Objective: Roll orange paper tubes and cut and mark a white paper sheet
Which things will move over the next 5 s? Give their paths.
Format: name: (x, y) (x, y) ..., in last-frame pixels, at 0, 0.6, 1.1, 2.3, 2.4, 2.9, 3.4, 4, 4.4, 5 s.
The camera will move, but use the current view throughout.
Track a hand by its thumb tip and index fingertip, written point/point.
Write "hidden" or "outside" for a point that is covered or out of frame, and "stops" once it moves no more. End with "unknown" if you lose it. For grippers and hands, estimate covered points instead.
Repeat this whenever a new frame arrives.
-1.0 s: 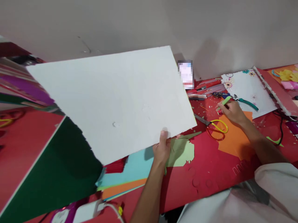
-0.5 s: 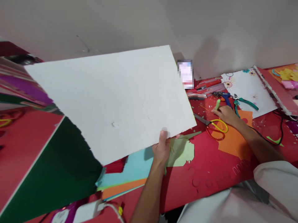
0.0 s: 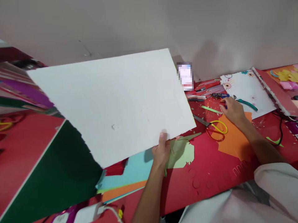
large white paper sheet: (121, 102) (119, 103) (114, 106) (139, 97) (136, 97) (116, 104) (110, 108) (115, 102) (125, 101) (128, 102)
scissors with yellow and orange handles: (210, 126) (210, 126) (209, 126) (215, 111) (214, 111) (209, 118) (208, 119) stops
left hand: (163, 130)/(165, 130) (163, 130)/(166, 130) (163, 129)/(166, 131) (183, 121)/(185, 122) (182, 121)/(184, 121) (168, 117)/(173, 117) (165, 116)/(170, 115) (172, 116)/(177, 116) (178, 117)/(180, 116) (179, 118)/(181, 117)
right hand: (221, 106)/(222, 102) (227, 104)/(228, 102) (213, 123)/(211, 114) (205, 120)/(208, 111) (205, 121)/(208, 111) (205, 127)/(205, 120) unknown

